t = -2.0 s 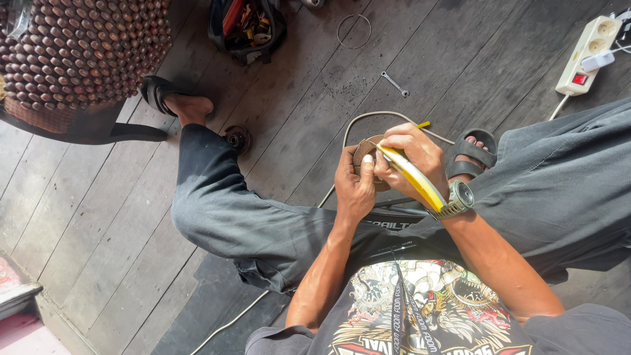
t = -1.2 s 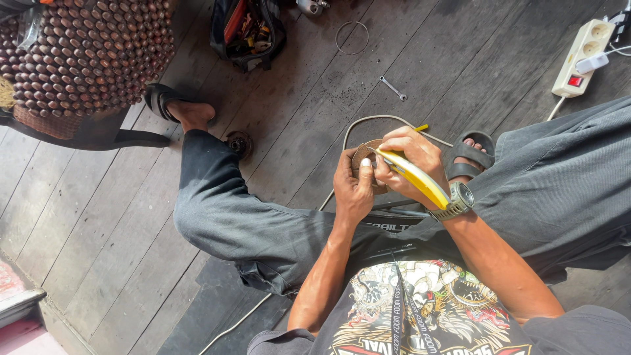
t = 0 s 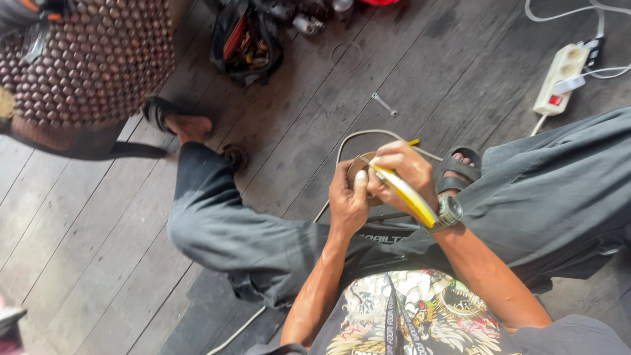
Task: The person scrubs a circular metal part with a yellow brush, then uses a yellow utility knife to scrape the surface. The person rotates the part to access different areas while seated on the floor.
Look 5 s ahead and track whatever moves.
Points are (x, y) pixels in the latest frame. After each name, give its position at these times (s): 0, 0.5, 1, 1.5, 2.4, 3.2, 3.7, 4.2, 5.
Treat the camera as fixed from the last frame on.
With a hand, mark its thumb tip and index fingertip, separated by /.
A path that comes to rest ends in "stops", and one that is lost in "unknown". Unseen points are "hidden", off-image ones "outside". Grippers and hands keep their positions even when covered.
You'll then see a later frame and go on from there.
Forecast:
yellow utility knife: (404, 193) (405, 194) (403, 197) (409, 197) (411, 194) (411, 189) (408, 190) (404, 182) (414, 164)
left hand: (359, 172)/(361, 162) (360, 175)/(363, 165) (360, 177)/(364, 168) (364, 181)/(367, 171) (365, 177)/(367, 167) (362, 169)/(365, 161) (362, 173)/(366, 165) (362, 172)/(367, 162) (350, 156)/(356, 165)
right hand: (366, 169)/(371, 165) (365, 174)/(372, 165) (363, 178)/(369, 166) (365, 179)/(372, 164) (368, 172)/(377, 159) (373, 168)/(381, 161) (370, 169)/(376, 162) (365, 164)/(374, 154) (378, 144)/(379, 136)

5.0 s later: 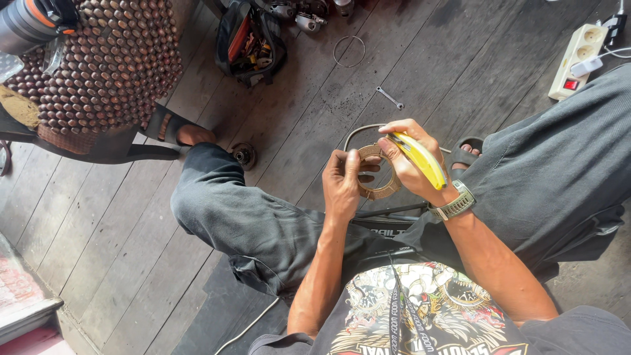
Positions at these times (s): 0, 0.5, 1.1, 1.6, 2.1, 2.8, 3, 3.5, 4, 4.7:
yellow utility knife: (418, 158) (420, 157) (403, 177) (402, 177) (405, 171) (405, 173) stops
left hand: (353, 151)/(359, 160) (363, 157)/(374, 149) (353, 159)/(356, 151) (355, 161)/(356, 156) (364, 162)/(364, 155) (363, 162)/(362, 155) (362, 163)/(362, 154) (364, 163)/(364, 155) (366, 165)/(363, 157) (362, 164)/(359, 158)
right hand: (381, 139)/(381, 130) (392, 130)/(394, 121) (371, 165)/(377, 148) (370, 162)/(378, 160) (374, 156)/(381, 157) (373, 159)/(382, 160) stops

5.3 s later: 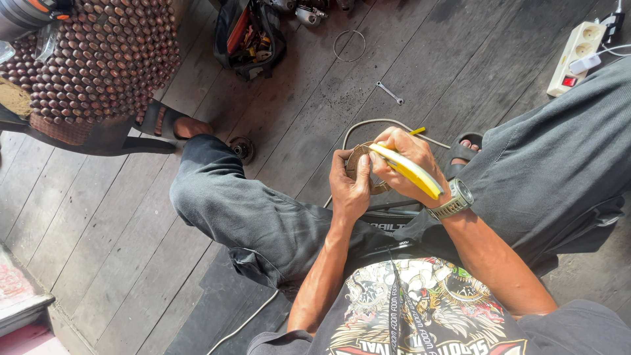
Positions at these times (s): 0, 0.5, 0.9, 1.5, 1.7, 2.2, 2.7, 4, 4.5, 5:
brown circular clutch plate: (370, 168) (368, 169) (368, 167) (369, 167) (369, 168) (368, 168) (369, 168) (370, 166) (371, 167) (377, 150)
yellow utility knife: (405, 169) (404, 169) (401, 168) (404, 173) (404, 172) (405, 173) (406, 173) (430, 149) (422, 151) (436, 141)
left hand: (361, 157)/(360, 154) (359, 158)/(358, 157) (357, 157)/(356, 159) (358, 157)/(357, 157) (358, 157)/(357, 157) (357, 157)/(357, 158) (357, 158)/(356, 158) (364, 156)/(363, 142) (347, 142)/(359, 149) (366, 163)/(366, 142)
right hand: (373, 152)/(383, 154) (369, 155)/(380, 154) (367, 154)/(380, 151) (368, 161)/(379, 156) (367, 158)/(381, 156) (368, 158)/(382, 159) (370, 157)/(383, 159) (400, 124)/(406, 99) (377, 142)/(379, 126) (397, 120)/(406, 107)

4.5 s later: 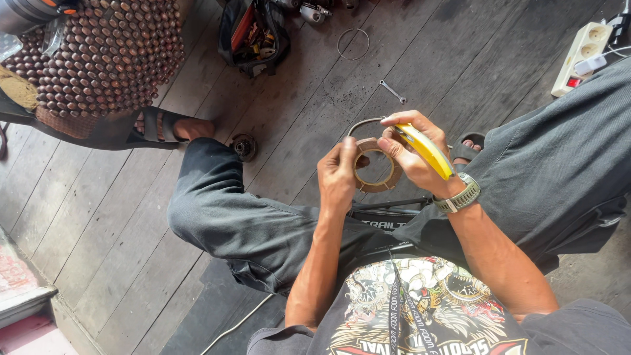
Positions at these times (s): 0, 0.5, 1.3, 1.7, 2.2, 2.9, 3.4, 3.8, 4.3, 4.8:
brown circular clutch plate: (374, 165) (380, 147) (364, 159) (366, 162) (368, 165) (374, 160) (364, 161) stops
yellow utility knife: (425, 149) (438, 139) (417, 159) (415, 152) (416, 154) (423, 151) (406, 170) (399, 175) (397, 177) (393, 181)
left hand: (350, 139)/(361, 147) (368, 161)/(369, 139) (333, 153)/(354, 146) (330, 151)/(358, 148) (326, 143)/(356, 143) (360, 152)/(370, 141) (355, 154)/(361, 144) (349, 155)/(356, 151) (352, 156)/(359, 155) (350, 158)/(356, 159)
right hand: (380, 139)/(382, 124) (400, 117)/(409, 105) (390, 141)/(389, 121) (378, 137)/(384, 116) (377, 140)/(382, 119) (407, 124)/(404, 101) (373, 157)/(370, 137) (364, 161)/(364, 149) (359, 167)/(365, 147) (355, 165)/(361, 153)

